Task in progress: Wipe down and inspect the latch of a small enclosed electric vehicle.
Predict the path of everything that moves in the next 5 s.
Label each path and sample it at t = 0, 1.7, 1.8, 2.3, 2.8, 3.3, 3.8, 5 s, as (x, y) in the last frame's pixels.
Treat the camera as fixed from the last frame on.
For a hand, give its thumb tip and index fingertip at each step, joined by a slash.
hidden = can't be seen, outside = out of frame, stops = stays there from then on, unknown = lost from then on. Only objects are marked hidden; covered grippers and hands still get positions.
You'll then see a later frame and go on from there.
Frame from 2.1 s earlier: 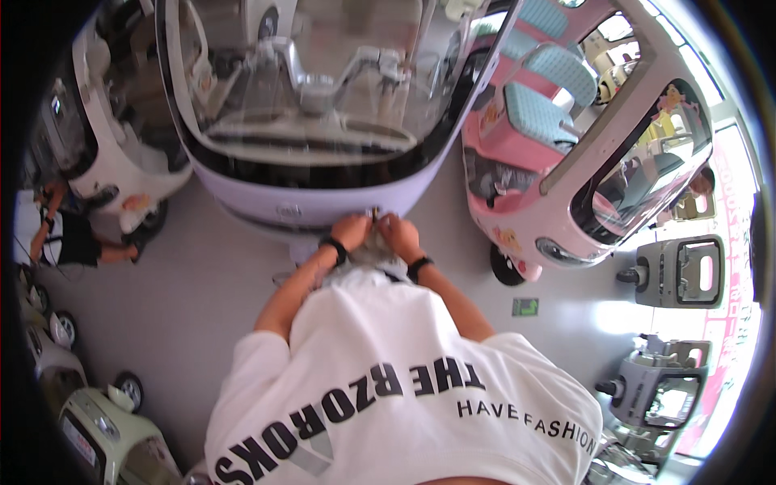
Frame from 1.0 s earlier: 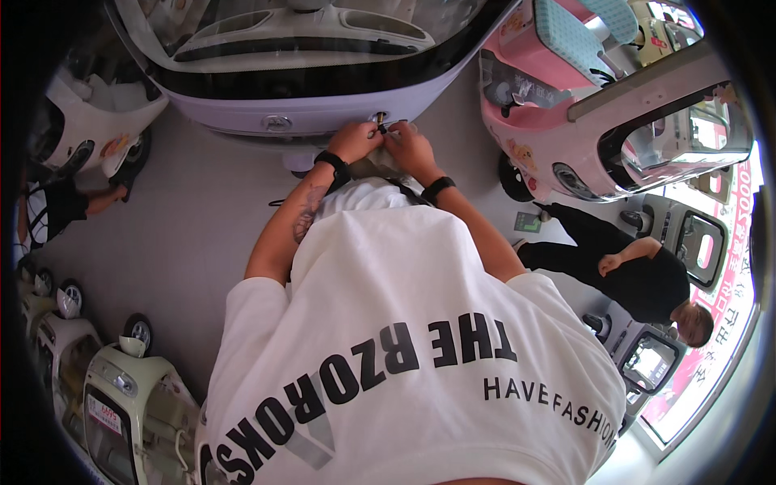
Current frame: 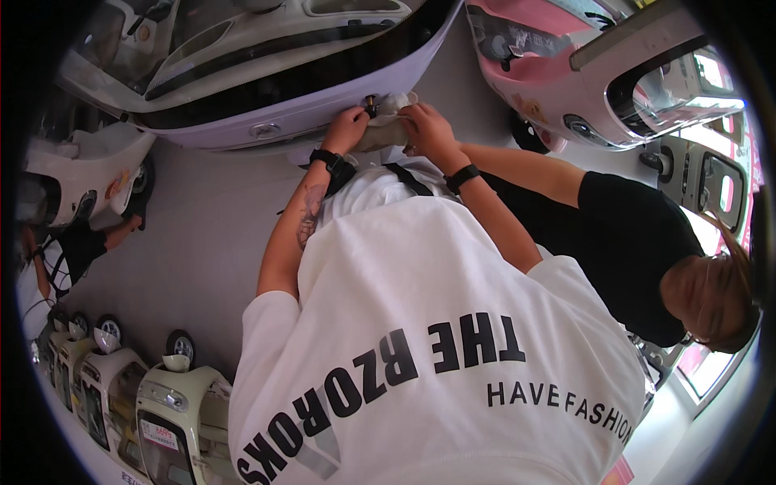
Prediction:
left hand: (366, 113)/(366, 112) (360, 111)/(366, 114) (365, 116)/(366, 115) (371, 125)/(365, 123) stops
right hand: (404, 121)/(402, 116) (372, 112)/(371, 103) (374, 112)/(375, 103) (377, 125)/(379, 112) (375, 128)/(377, 120) (375, 126)/(373, 119) (378, 129)/(381, 126) (373, 128)/(374, 127)

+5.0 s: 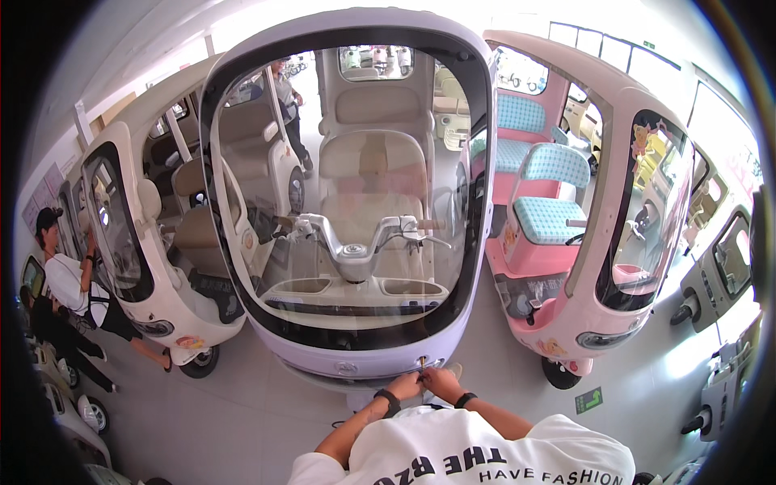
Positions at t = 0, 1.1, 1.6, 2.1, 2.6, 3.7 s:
right hand: (424, 379)/(424, 379) (427, 372)/(428, 368) (424, 370)/(426, 366) (424, 373)/(423, 367) (425, 371)/(426, 367) (426, 364)/(425, 361)

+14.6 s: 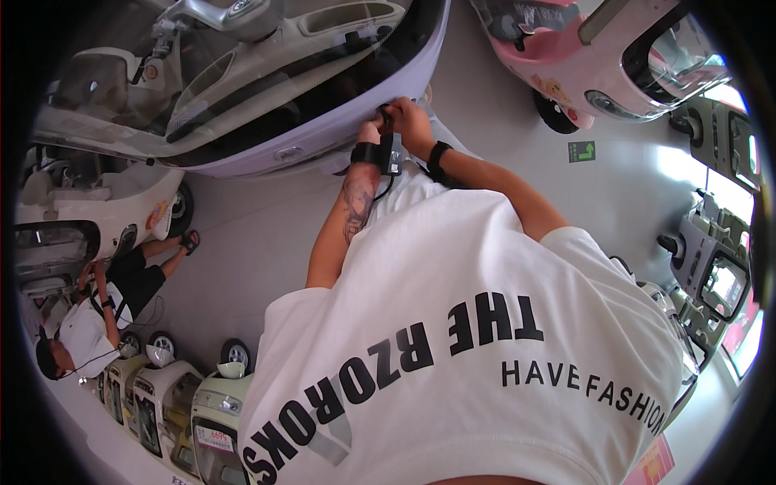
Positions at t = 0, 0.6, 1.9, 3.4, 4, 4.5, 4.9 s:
left hand: (378, 109)/(385, 106) (383, 121)/(386, 121) (378, 117)/(381, 122) (381, 119)/(388, 116) (389, 125)/(392, 124) (389, 117)/(387, 122) (383, 113)/(381, 123)
right hand: (389, 109)/(391, 110) (394, 111)/(394, 123) (390, 110)/(394, 117) (401, 122)/(391, 110) (402, 119)/(393, 111) (394, 110)/(395, 109) (392, 111)/(392, 111)

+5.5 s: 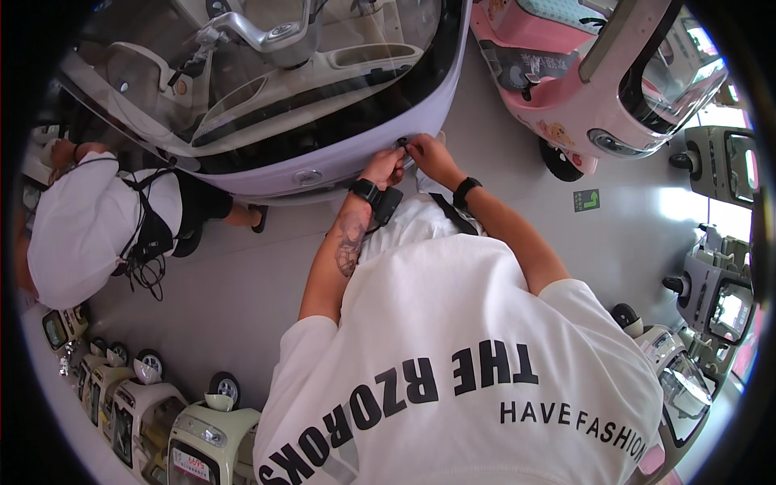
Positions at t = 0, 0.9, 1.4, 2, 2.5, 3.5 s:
left hand: (403, 148)/(401, 156) (404, 146)/(407, 153) (404, 146)/(406, 158) (400, 146)/(404, 154) (399, 156)/(405, 168) (275, 170)/(289, 164)
right hand: (410, 147)/(413, 146) (411, 149)/(413, 149) (411, 145)/(412, 152) (407, 145)/(408, 154) (403, 154)/(406, 160) (453, 102)/(444, 90)

